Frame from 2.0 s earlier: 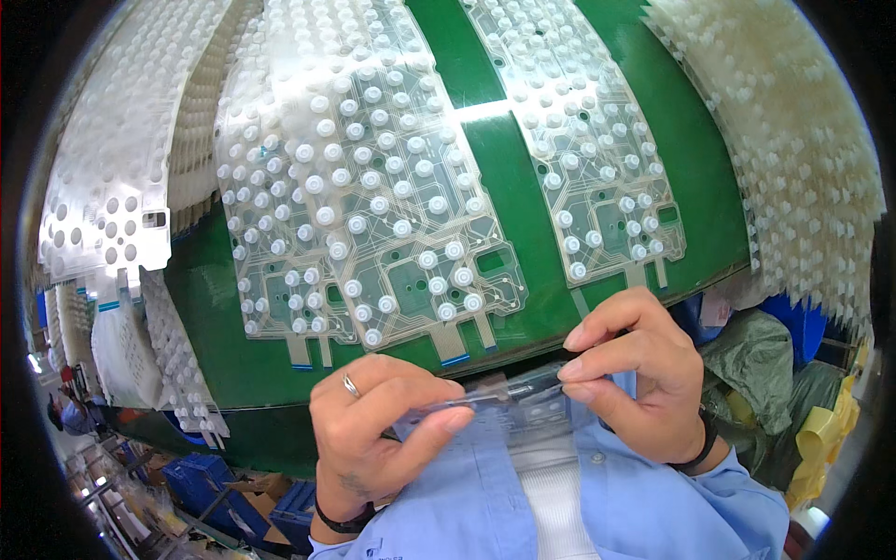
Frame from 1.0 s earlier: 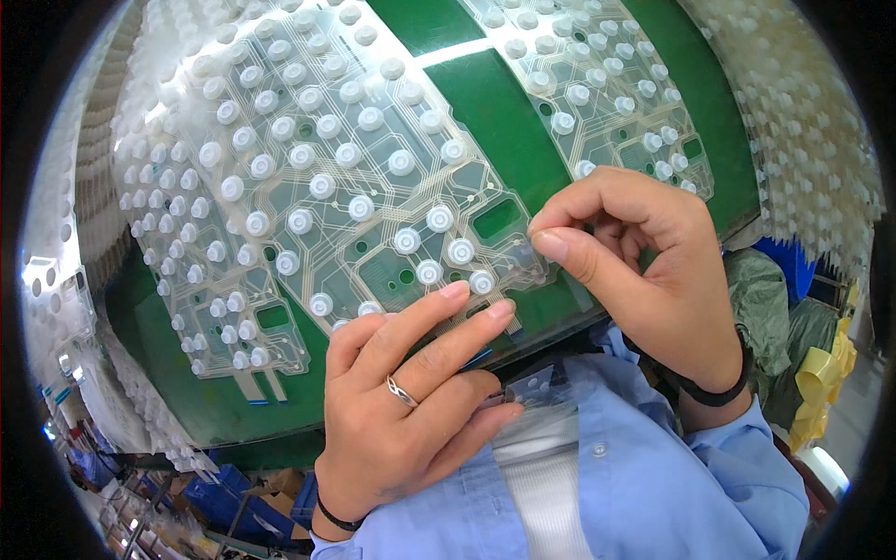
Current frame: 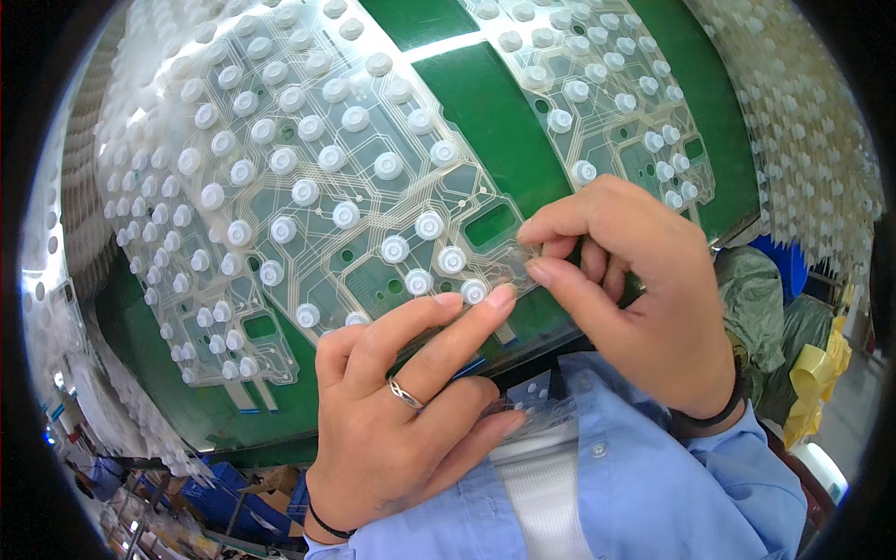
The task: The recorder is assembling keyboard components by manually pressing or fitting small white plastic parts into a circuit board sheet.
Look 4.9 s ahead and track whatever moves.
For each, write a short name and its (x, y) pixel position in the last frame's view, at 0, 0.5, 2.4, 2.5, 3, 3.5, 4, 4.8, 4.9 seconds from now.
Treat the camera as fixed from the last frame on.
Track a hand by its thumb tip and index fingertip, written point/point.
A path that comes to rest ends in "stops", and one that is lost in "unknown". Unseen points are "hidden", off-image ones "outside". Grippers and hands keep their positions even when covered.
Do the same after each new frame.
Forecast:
keyboard membrane sheet with white domes: (322, 161) (319, 150) (342, 156) (342, 156) (342, 141) (467, 103) (605, 29) (626, 43) (626, 43)
keyboard membrane sheet with white domes: (161, 217) (161, 217) (161, 217) (161, 217) (161, 217) (161, 217) (198, 167) (249, 140) (247, 147)
clear plastic sticker backing sheet: (532, 413) (525, 396) (515, 417) (515, 416) (502, 416) (539, 462) (423, 425) (519, 391) (517, 402)
left hand: (497, 420)/(469, 405) (478, 407)/(448, 397) (478, 432)/(432, 423) (478, 432)/(431, 424) (460, 432)/(411, 428) (510, 488)/(484, 466) (367, 422)/(341, 406) (483, 387)/(439, 380) (483, 409)/(443, 402)
right hand: (546, 268)/(535, 233) (575, 382)/(578, 318) (548, 228)/(537, 219) (548, 228)/(537, 219) (593, 251)/(595, 215) (659, 325)/(649, 233) (748, 161)/(783, 126) (581, 359)/(588, 348) (595, 298)/(597, 277)

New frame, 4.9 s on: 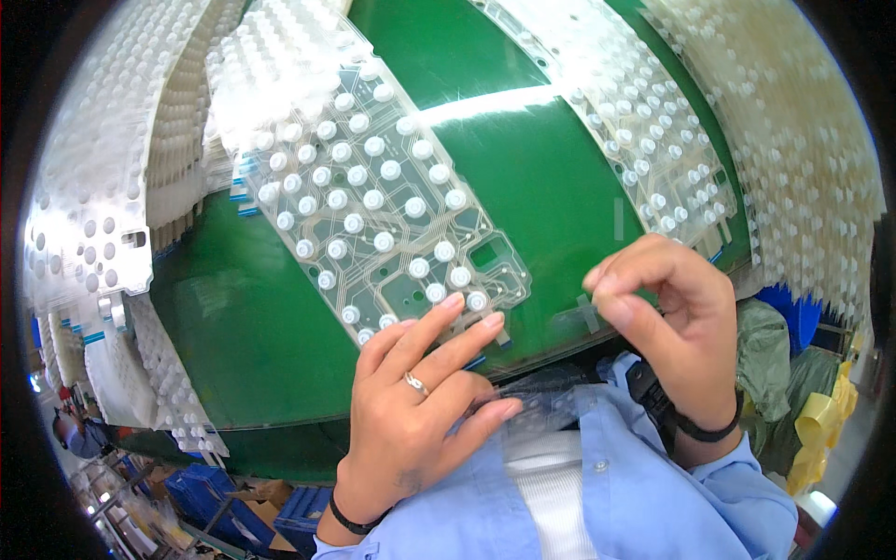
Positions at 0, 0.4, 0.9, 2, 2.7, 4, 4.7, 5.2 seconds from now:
keyboard membrane sheet with white domes: (350, 168) (356, 192) (353, 196) (352, 199) (372, 201) (379, 205) (406, 213) (658, 97)
clear plastic sticker backing sheet: (535, 403) (530, 410) (526, 407) (516, 415) (522, 422) (524, 421) (531, 453) (499, 422)
left hand: (505, 408)/(473, 398) (508, 427)/(469, 417) (508, 428)/(469, 413) (493, 417)/(456, 410) (488, 419)/(446, 418) (497, 426)/(449, 421) (493, 479)/(463, 459) (449, 428)/(416, 414)
right hand: (600, 307)/(601, 291) (539, 296)/(535, 284) (531, 292)/(528, 285) (529, 368)/(530, 286) (577, 309)/(571, 297) (539, 287)/(537, 279) (577, 391)/(567, 399) (762, 225)/(772, 181)

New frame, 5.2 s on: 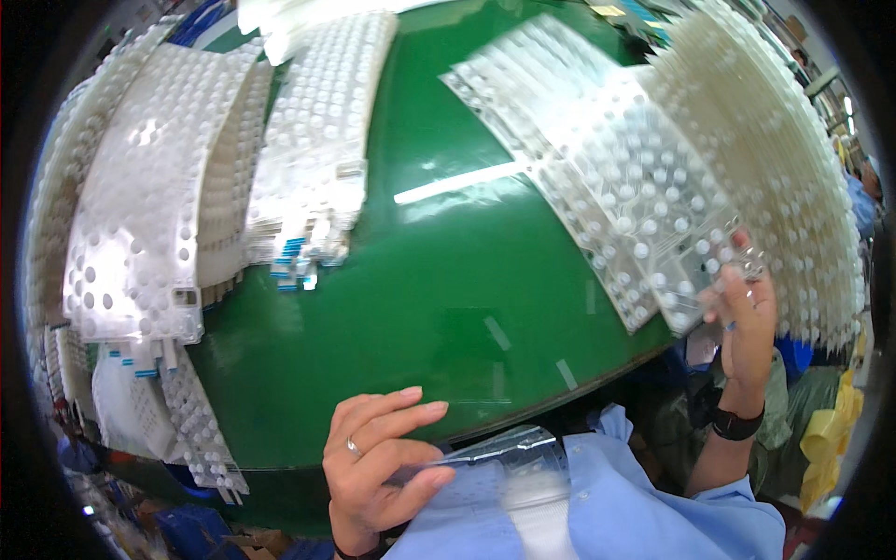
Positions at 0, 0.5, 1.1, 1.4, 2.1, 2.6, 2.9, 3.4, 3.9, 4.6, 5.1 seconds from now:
keyboard membrane sheet with white domes: (630, 175) (618, 210) stops
keyboard membrane sheet with white domes: hidden hidden (289, 53) (312, 271) (449, 253) (455, 265) (455, 265) (456, 269) (455, 274) stops
clear plastic sticker backing sheet: (497, 462) (491, 457) (488, 468) (498, 548) (443, 474) (532, 458) (543, 474) (557, 444) stops
left hand: (456, 467)/(429, 457) (461, 444)/(435, 436) (456, 448)/(437, 442) (460, 554)/(437, 541) (408, 482)/(377, 472) (523, 472)/(490, 459) (542, 479)/(492, 466) (541, 457)/(510, 444) (541, 458)/(505, 447) stops
right hand: (723, 277)/(734, 233) (316, 229)/(323, 176) (291, 102)/(278, 95) (414, 432)/(384, 408) (491, 422)/(457, 389) (512, 471)/(511, 445) (582, 477)/(584, 471) (579, 358)/(574, 352) (577, 351)/(573, 348) (575, 352)/(570, 347) (575, 363)/(570, 348)

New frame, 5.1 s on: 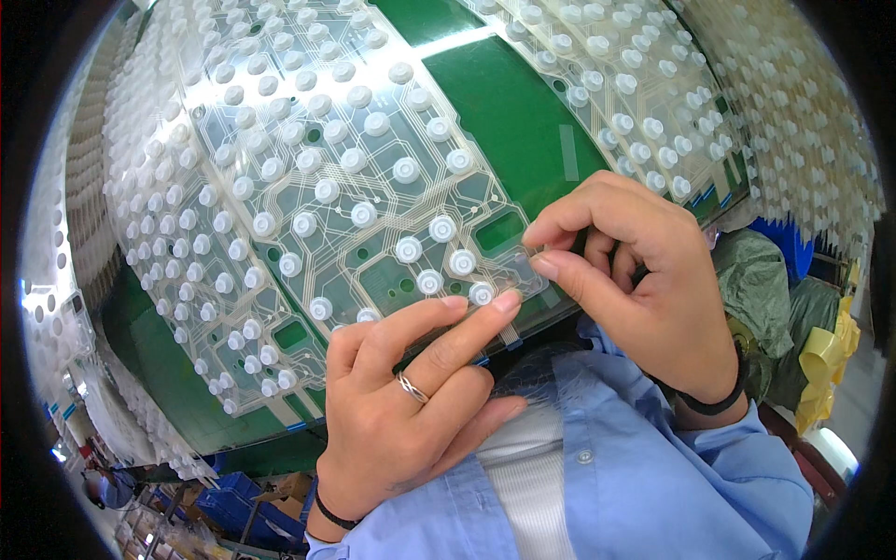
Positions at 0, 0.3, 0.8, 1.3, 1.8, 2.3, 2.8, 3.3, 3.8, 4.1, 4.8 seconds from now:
keyboard membrane sheet with white domes: (333, 154) (339, 151) (312, 158) (312, 158) (321, 137) (340, 151) (340, 150) (342, 151) (336, 149) (374, 140) (586, 12)
keyboard membrane sheet with white domes: (182, 231) (182, 231) (182, 231) (182, 231) (182, 231) (182, 231) (182, 231) (182, 231) (182, 231) (182, 231) (180, 192)
clear plastic sticker backing sheet: (532, 385) (535, 382) (507, 412) (527, 426) (510, 401) (530, 405) (531, 404) (532, 403) (527, 410) (516, 423) (398, 416)
left hand: (512, 409)/(455, 402) (516, 401)/(460, 398) (502, 432)/(478, 408) (523, 440)/(474, 419) (485, 410)/(423, 406) (508, 431)/(449, 415) (510, 429)/(451, 413) (510, 427)/(451, 414) (508, 432)/(449, 414) (481, 449)/(429, 433) (332, 435)/(312, 425)
right hand: (554, 265)/(542, 242) (550, 260)/(548, 177) (545, 407)/(527, 375) (515, 434)/(514, 418) (584, 243)/(579, 227) (548, 228)/(541, 223) (549, 225)/(543, 221) (548, 227)/(540, 221) (558, 209)/(565, 185) (578, 351)/(570, 370) (739, 148)/(763, 113)

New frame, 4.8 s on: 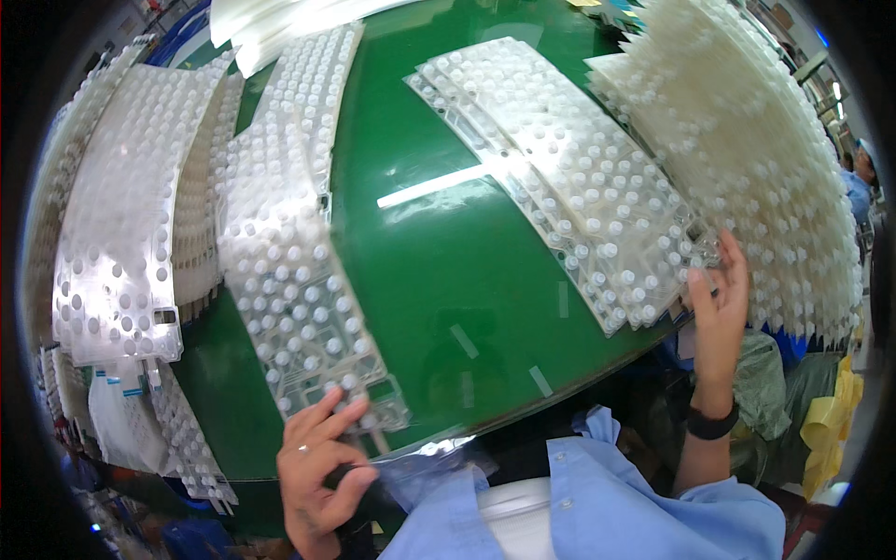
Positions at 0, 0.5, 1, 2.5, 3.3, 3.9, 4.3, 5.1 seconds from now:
keyboard membrane sheet with white domes: (588, 175) (576, 203) stops
keyboard membrane sheet with white domes: (291, 273) (325, 286) (325, 286) (344, 296) (344, 293) (345, 299) stops
clear plastic sticker backing sheet: (431, 466) (461, 457) (479, 465) (477, 463) (476, 457) (465, 466) (465, 471) (496, 456)
left hand: (379, 473)/(360, 466) (460, 465)/(436, 438) (447, 470)/(435, 464) (445, 477)/(420, 478) (448, 479)/(424, 473) (440, 481)/(415, 473) (433, 471)/(411, 470) (468, 472)/(444, 470)
right hand: (694, 271)/(718, 234) (507, 446)/(497, 423) (504, 451)/(496, 443) (463, 348)/(460, 343) (467, 341)/(462, 335) (484, 390)/(480, 347) (508, 458)/(503, 428) (502, 381)/(497, 371)

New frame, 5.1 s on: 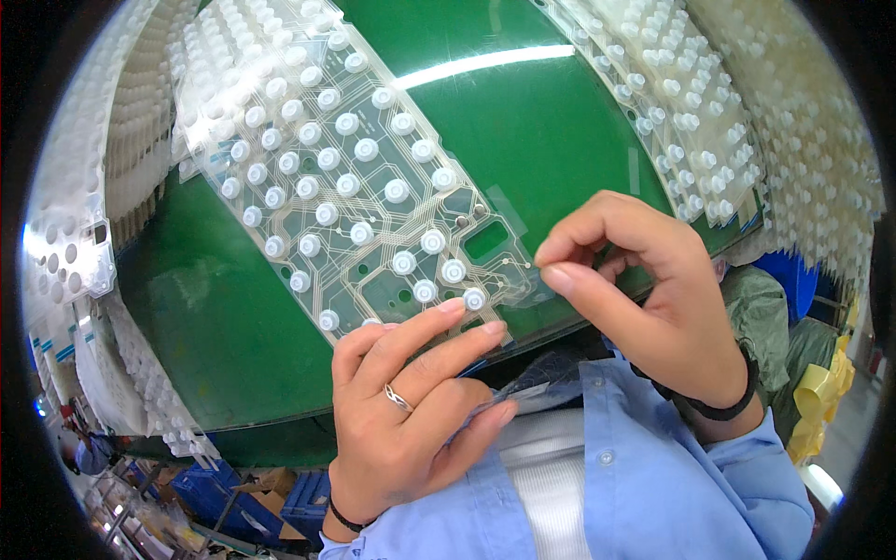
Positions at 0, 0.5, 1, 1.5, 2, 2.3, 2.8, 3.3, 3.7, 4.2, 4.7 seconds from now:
keyboard membrane sheet with white domes: (333, 157) (329, 167) (330, 167) (329, 168) (378, 170) (503, 124) outside stops
keyboard membrane sheet with white domes: hidden hidden hidden hidden hidden hidden outside outside hidden (159, 97) (450, 100)
keyboard membrane sheet with white domes: hidden hidden hidden hidden hidden hidden hidden hidden hidden (196, 251) (174, 225)
clear plastic sticker backing sheet: (539, 385) (530, 382) (531, 375) (534, 375) (533, 444) (537, 460) (490, 393) (481, 393) (486, 402) (473, 482) (420, 432)
left hand: (499, 406)/(470, 406) (497, 406)/(464, 405) (494, 404)/(467, 400) (494, 406)/(463, 404) (479, 460)/(457, 452) (504, 470)/(476, 457) (441, 403)/(416, 394) (441, 393)/(419, 381) (443, 401)/(419, 391) (426, 480)/(400, 473) (381, 443)/(353, 433)
right hand: (561, 279)/(554, 263) (537, 263)/(532, 254) (544, 270)/(525, 248) (547, 272)/(525, 230) (561, 377)/(553, 380) (711, 301)/(707, 219) (777, 186)/(827, 124) (252, 120)/(244, 73) outside (365, 146)/(311, 130) (494, 347)/(461, 300)

